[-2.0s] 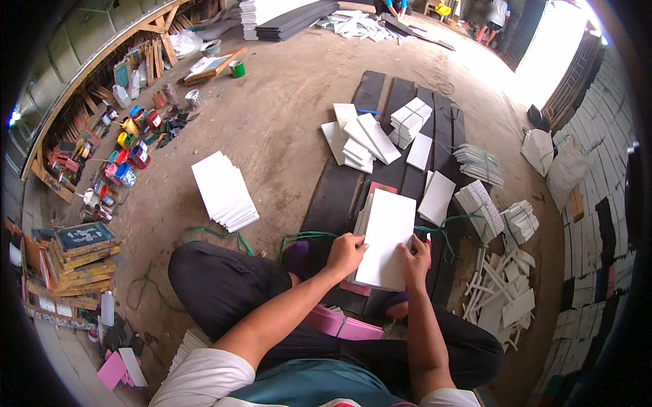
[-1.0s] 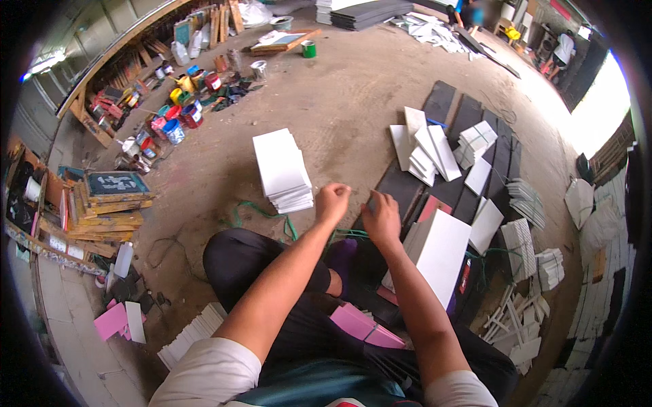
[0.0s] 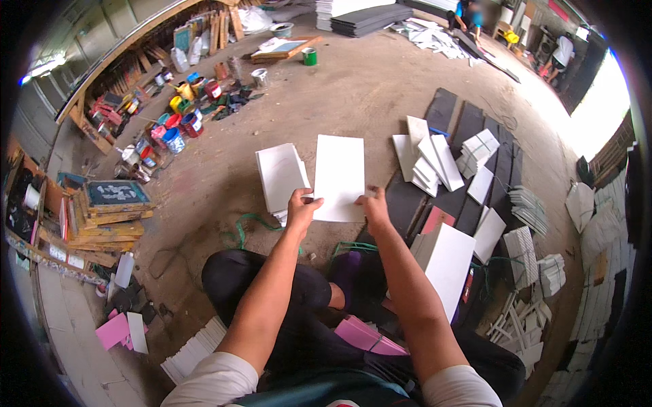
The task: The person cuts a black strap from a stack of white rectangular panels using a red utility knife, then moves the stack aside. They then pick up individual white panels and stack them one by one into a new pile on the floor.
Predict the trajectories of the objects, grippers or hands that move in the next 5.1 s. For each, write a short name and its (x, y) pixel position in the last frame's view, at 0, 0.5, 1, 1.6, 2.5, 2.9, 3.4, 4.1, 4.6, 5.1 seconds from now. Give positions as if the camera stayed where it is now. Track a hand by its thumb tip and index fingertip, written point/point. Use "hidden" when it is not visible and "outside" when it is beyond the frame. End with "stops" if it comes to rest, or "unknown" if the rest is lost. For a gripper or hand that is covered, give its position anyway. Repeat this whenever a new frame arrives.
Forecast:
white rectangular panel: (339, 178) (446, 238) (446, 269) (444, 271) (451, 270) (451, 270) (451, 270) hidden hidden hidden
white rectangular panel: (280, 176) (280, 176) (280, 176) (280, 176) (285, 176) (292, 183) (391, 194) (451, 271) (447, 272) (453, 270)
left hand: (325, 201)/(314, 191) (422, 239)/(417, 222) (428, 273)/(424, 256) (427, 277)/(424, 261) (293, 198)/(281, 197) (279, 198)/(270, 198) (366, 201)/(362, 189) (433, 272)/(429, 259) (426, 274)/(424, 261) (401, 229)/(392, 221)
right hand: (360, 198)/(369, 187) (458, 248)/(466, 236) (455, 279)/(464, 271) (453, 281)/(464, 274) (323, 218)/(330, 202) (308, 203)/(318, 191) (399, 201)/(416, 190) (460, 277)/(471, 270) (456, 277)/(466, 271) (430, 241)/(443, 229)

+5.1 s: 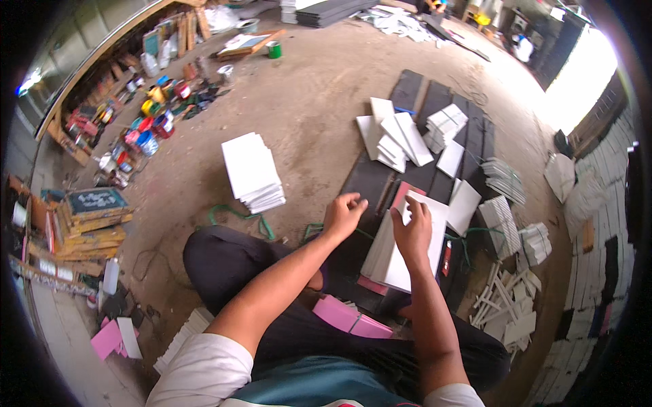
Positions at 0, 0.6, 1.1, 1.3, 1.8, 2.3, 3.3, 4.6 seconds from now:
white rectangular panel: (246, 165) (248, 164) (298, 160) (337, 158) (422, 207) (426, 239) stops
white rectangular panel: hidden hidden (245, 164) (245, 164) (245, 164) (245, 164) (245, 164) (266, 166)
left hand: (363, 202)/(354, 196) (245, 193)/(232, 193) (278, 183)/(277, 181) (312, 172)/(309, 164) (394, 213)/(393, 197) (403, 247)/(401, 231) (344, 194)/(337, 193) (252, 187)/(248, 193)
right hand: (394, 211)/(406, 198) (265, 198)/(277, 181) (313, 172)/(323, 166) (355, 165)/(369, 153) (434, 221)/(444, 207) (436, 250)/(445, 240) (369, 203)/(379, 190) (278, 183)/(289, 173)

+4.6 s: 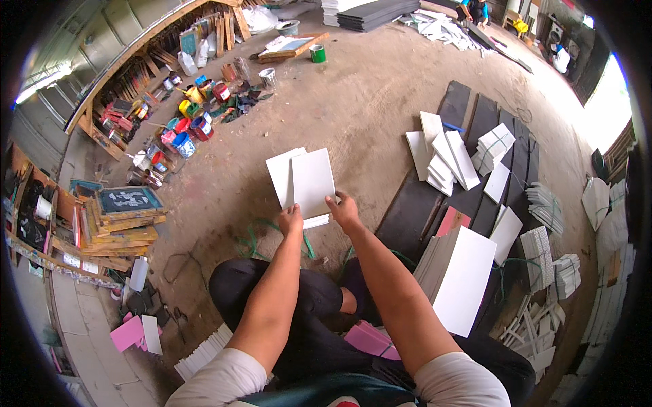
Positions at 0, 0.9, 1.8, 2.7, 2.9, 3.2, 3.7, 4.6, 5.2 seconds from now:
white rectangular panel: (313, 183) (471, 272) (461, 279) (470, 277) (470, 277) (470, 277) (470, 277) hidden hidden
white rectangular panel: (281, 175) (281, 175) (281, 175) (297, 181) (296, 183) (315, 188) (423, 197) (464, 280) (471, 281)
left hand: (296, 203)/(291, 208) (453, 274)/(449, 255) (443, 283)/(441, 267) (308, 212)/(292, 212) (295, 211)/(280, 212) (298, 207)/(294, 205) (390, 203)/(387, 188) (444, 277)/(442, 264) (364, 205)/(355, 204)
right hand: (324, 201)/(336, 190) (488, 271)/(494, 262) (479, 279)/(488, 271) (343, 216)/(354, 201) (322, 217)/(333, 198) (332, 204)/(344, 198) (435, 202)/(453, 184) (474, 282)/(489, 271) (394, 231)/(406, 211)

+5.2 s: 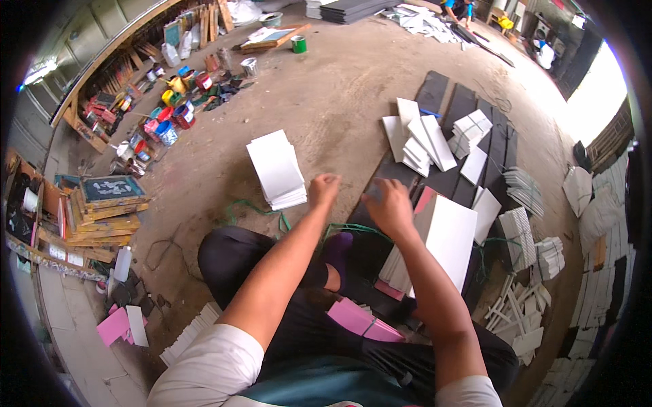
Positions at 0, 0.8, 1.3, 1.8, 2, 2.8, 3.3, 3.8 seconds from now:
white rectangular panel: (275, 164) (299, 165) (405, 175) (448, 246) (446, 248) (447, 248) (452, 245) (452, 245)
left hand: (342, 179)/(333, 180) (284, 181)/(283, 182) (380, 182)/(374, 167) (428, 249)/(426, 233) (427, 252)/(425, 237) (422, 235)/(416, 220) (294, 180)/(283, 182) (274, 185)/(265, 185)
right hand: (370, 199)/(381, 181) (317, 175)/(325, 167) (426, 186)/(434, 172) (468, 253)/(470, 251) (466, 257)/(467, 255) (471, 237)/(479, 232) (319, 189)/(327, 175) (298, 185)/(312, 173)

